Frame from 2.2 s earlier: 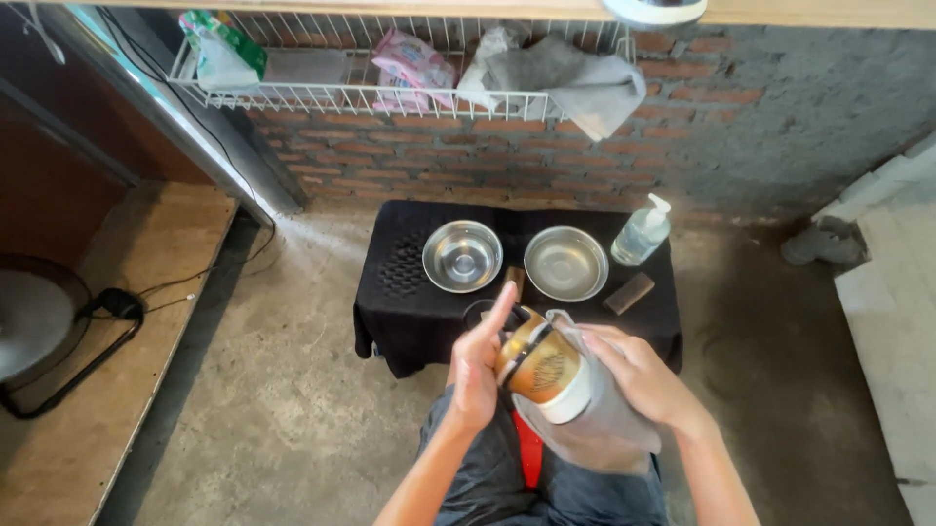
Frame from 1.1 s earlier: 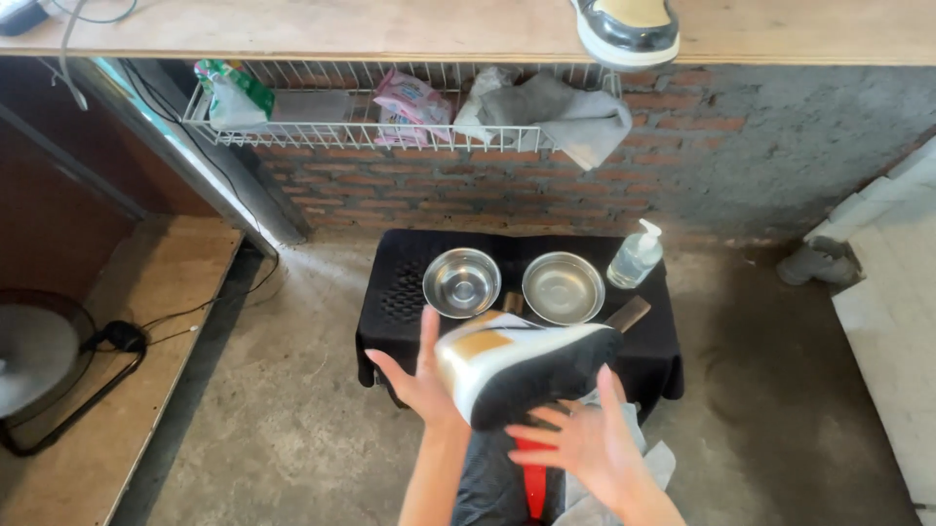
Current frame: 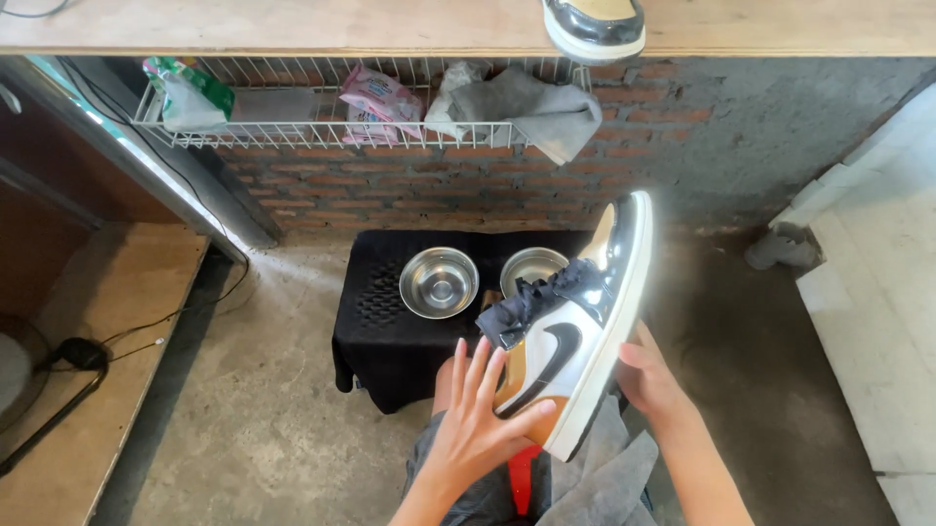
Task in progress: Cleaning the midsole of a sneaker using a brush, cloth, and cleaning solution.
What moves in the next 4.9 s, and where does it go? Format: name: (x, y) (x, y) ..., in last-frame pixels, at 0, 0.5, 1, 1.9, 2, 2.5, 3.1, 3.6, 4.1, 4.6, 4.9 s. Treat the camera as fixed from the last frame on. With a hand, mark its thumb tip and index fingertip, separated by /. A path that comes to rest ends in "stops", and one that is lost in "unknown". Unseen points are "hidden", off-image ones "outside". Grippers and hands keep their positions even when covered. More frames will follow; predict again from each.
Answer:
black, white and gold sneaker: (573, 327) (543, 333) (486, 332) (475, 340) (470, 336) (474, 335) (495, 327) (526, 332) (530, 341) (521, 336) (521, 365)
dark wooden shoe brush: (603, 308) (603, 308) (596, 310) (550, 269) (547, 274) (553, 276) (562, 289) (591, 308) (592, 311) (524, 347) (522, 336)
left hand: (537, 410)/(556, 400) (553, 426)/(545, 398) (504, 397)/(440, 353) (488, 410)/(428, 358) (483, 405)/(422, 356) (489, 404)/(424, 357) (518, 396)/(446, 354) (493, 363)/(469, 323) (516, 383)/(495, 336) (502, 392)/(493, 352) (504, 397)/(497, 359)
right hand: (615, 347)/(578, 303) (551, 337)/(559, 299) (590, 287)/(598, 291) (526, 286)/(562, 249) (520, 298)/(562, 256) (525, 298)/(568, 262) (580, 289)/(551, 286) (591, 317)/(609, 299) (588, 318)/(608, 301) (500, 393)/(541, 307) (503, 368)/(524, 293)

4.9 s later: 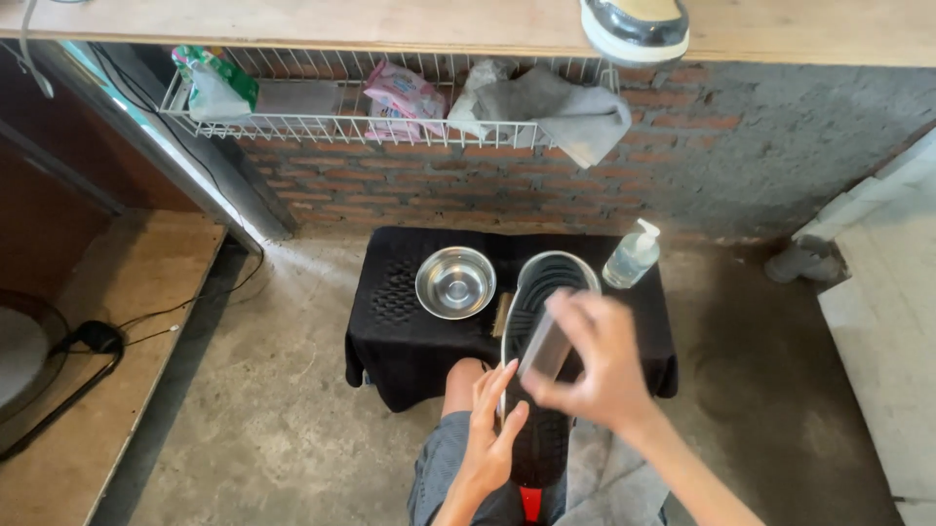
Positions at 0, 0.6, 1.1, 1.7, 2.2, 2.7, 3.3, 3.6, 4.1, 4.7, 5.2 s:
black, white and gold sneaker: (540, 373) (545, 382) (545, 401) (543, 393) (544, 387) (548, 394) (546, 393) (546, 407) (552, 387) (551, 406) (553, 392)
dark wooden shoe brush: (547, 345) (583, 285) (545, 342) (541, 309) (574, 277) (575, 270) (555, 305) (533, 344) (596, 268) (541, 361) (583, 292)
left hand: (522, 406)/(515, 366) (529, 417)/(518, 372) (527, 420)/(517, 376) (523, 414)/(513, 370) (528, 418)/(518, 373) (532, 425)/(523, 378) (526, 425)/(516, 377) (526, 425)/(517, 378) (530, 435)/(521, 386) (530, 431)/(523, 387) (531, 427)/(518, 375)
right hand: (525, 376)/(549, 301) (557, 305)/(607, 241) (519, 378)/(548, 291) (514, 342)/(537, 277) (552, 300)/(582, 229) (543, 289)/(580, 249) (537, 336)/(551, 246) (518, 394)/(528, 293) (565, 293)/(584, 260) (518, 402)/(545, 314) (558, 325)/(596, 241)

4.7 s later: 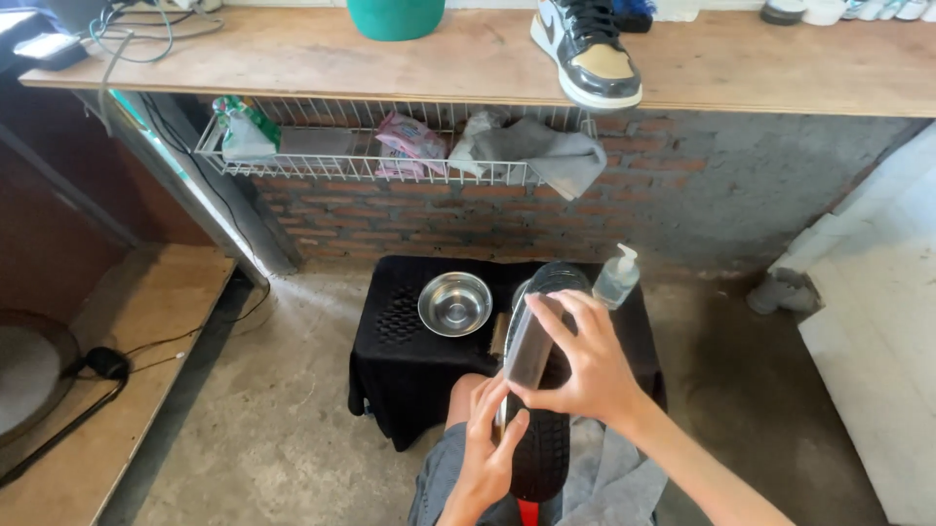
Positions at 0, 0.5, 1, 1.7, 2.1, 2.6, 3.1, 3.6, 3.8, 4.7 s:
black, white and gold sneaker: (541, 392) (543, 382) (540, 379) (547, 343) (540, 333) (544, 325) (541, 323) (543, 329) (539, 321) (543, 317)
dark wooden shoe brush: (531, 343) (564, 287) (525, 335) (527, 329) (542, 324) (581, 264) (553, 343) (583, 291) (555, 340) (584, 280)
left hand: (523, 413)/(517, 376) (524, 412)/(512, 368) (518, 398)/(509, 359) (521, 369)/(518, 340) (522, 362)/(507, 324) (527, 356)/(510, 316) (521, 358)/(507, 320) (524, 360)/(511, 321) (520, 354)/(507, 316) (523, 345)/(510, 309)
right hand: (512, 382)/(532, 302) (544, 315)/(573, 246) (514, 379)/(519, 294) (514, 371)/(519, 288) (528, 361)/(527, 280) (560, 297)/(596, 223) (541, 386)/(544, 306) (566, 325)/(591, 251) (541, 380)/(549, 303) (560, 322)/(579, 253)

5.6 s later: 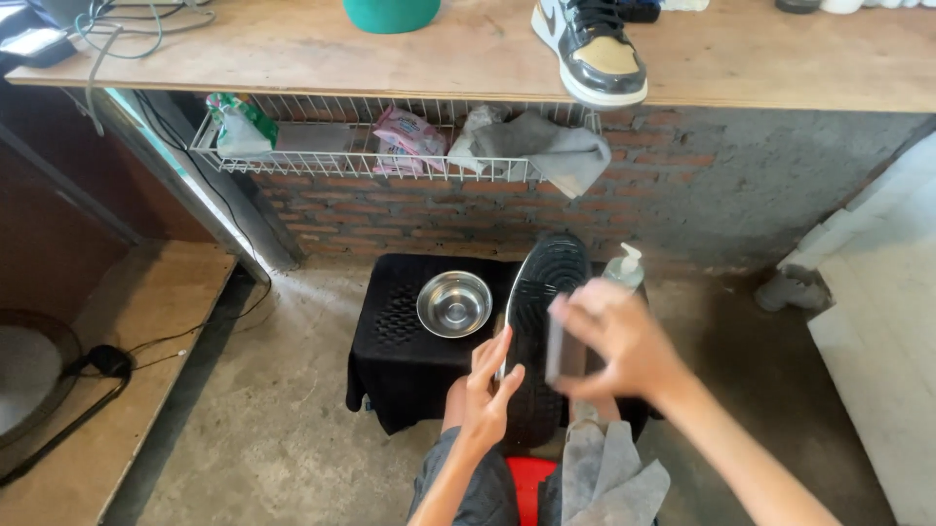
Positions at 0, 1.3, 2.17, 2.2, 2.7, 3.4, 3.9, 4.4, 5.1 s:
black, white and gold sneaker: (538, 336) (556, 356) (548, 371) (543, 366) (535, 382) (530, 371) (545, 382) (537, 367) (540, 372)
dark wooden shoe brush: (565, 346) (619, 317) (589, 333) (575, 342) (554, 376) (554, 392) (588, 283) (544, 333) (529, 313)
left hand: (519, 370)/(508, 332) (532, 387)/(500, 339) (532, 359)/(518, 317) (527, 356)/(518, 317) (521, 364)/(516, 325) (518, 358)/(513, 318) (531, 367)/(523, 323) (524, 339)/(512, 294) (530, 346)/(518, 287)
right hand: (542, 381)/(547, 309) (617, 344)/(639, 292) (564, 364)/(612, 307) (550, 370)/(596, 308) (547, 419)/(544, 341) (556, 445)/(536, 364) (569, 314)/(599, 240) (526, 378)/(534, 297) (510, 354)/(523, 272)

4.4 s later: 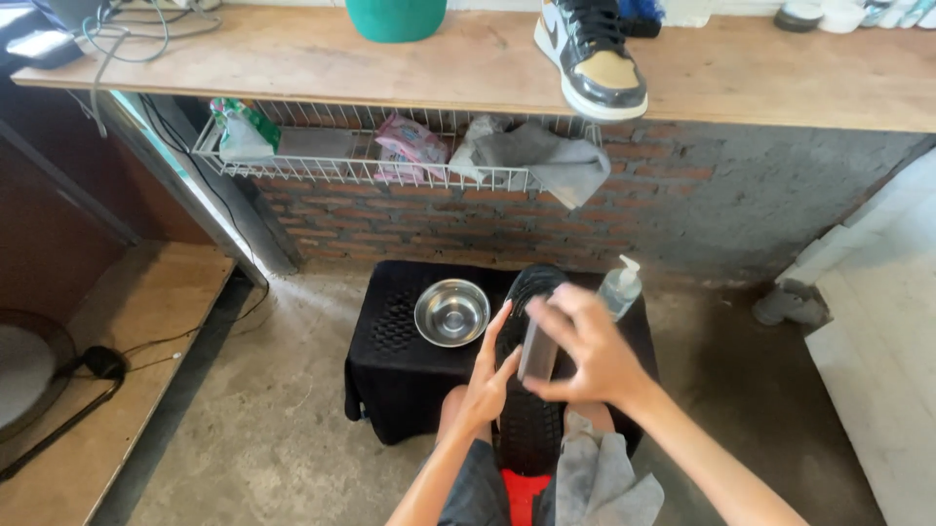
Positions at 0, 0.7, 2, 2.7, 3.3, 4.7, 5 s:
dark wooden shoe brush: (540, 343) (526, 323) (549, 269) (574, 262) (544, 288) (544, 311) (530, 331)
right hand: (522, 388)/(530, 307) (505, 363)/(520, 282) (525, 301)/(557, 229) (551, 283)/(582, 223) (524, 315)/(542, 241) (523, 347)/(534, 265) (510, 377)/(517, 290)

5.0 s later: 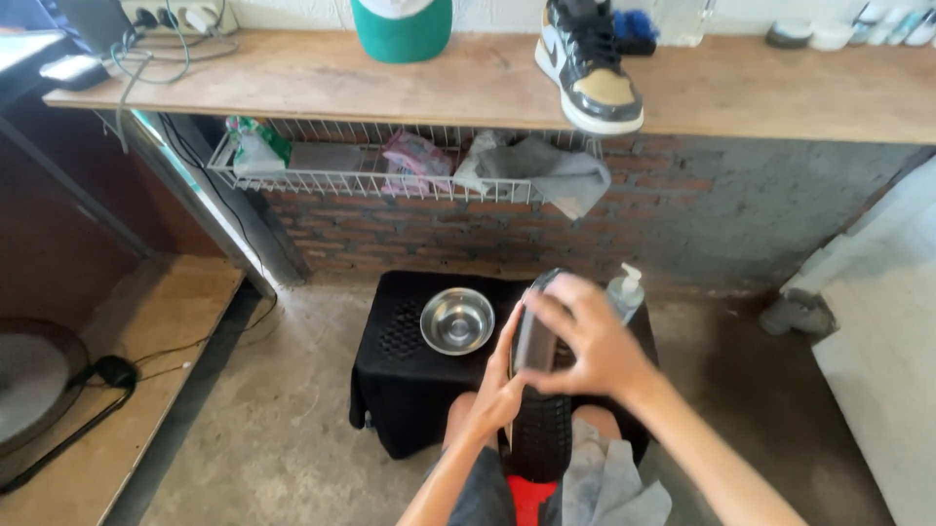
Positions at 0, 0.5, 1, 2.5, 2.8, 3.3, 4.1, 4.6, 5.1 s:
black, white and gold sneaker: (541, 392) (544, 380) (539, 363) (552, 393) (549, 396) (556, 388) (550, 386) (545, 390) (548, 377)
dark wooden shoe brush: (534, 336) (583, 286) (549, 381) (566, 316) (544, 332) (589, 266) (575, 313) (565, 318) (594, 325)
left hand: (539, 363)/(522, 299) (538, 357)/(519, 308) (525, 346)/(503, 294) (549, 367)/(532, 316) (539, 368)/(530, 313) (555, 374)/(547, 323) (549, 363)/(531, 311) (546, 366)/(527, 311) (541, 352)/(519, 302)
right hand: (515, 382)/(521, 297) (565, 322)/(591, 246) (534, 421)/(530, 354) (544, 340)/(562, 287) (526, 369)/(543, 289) (573, 274)/(593, 237) (552, 339)/(585, 274) (539, 348)/(563, 275) (566, 363)/(601, 285)

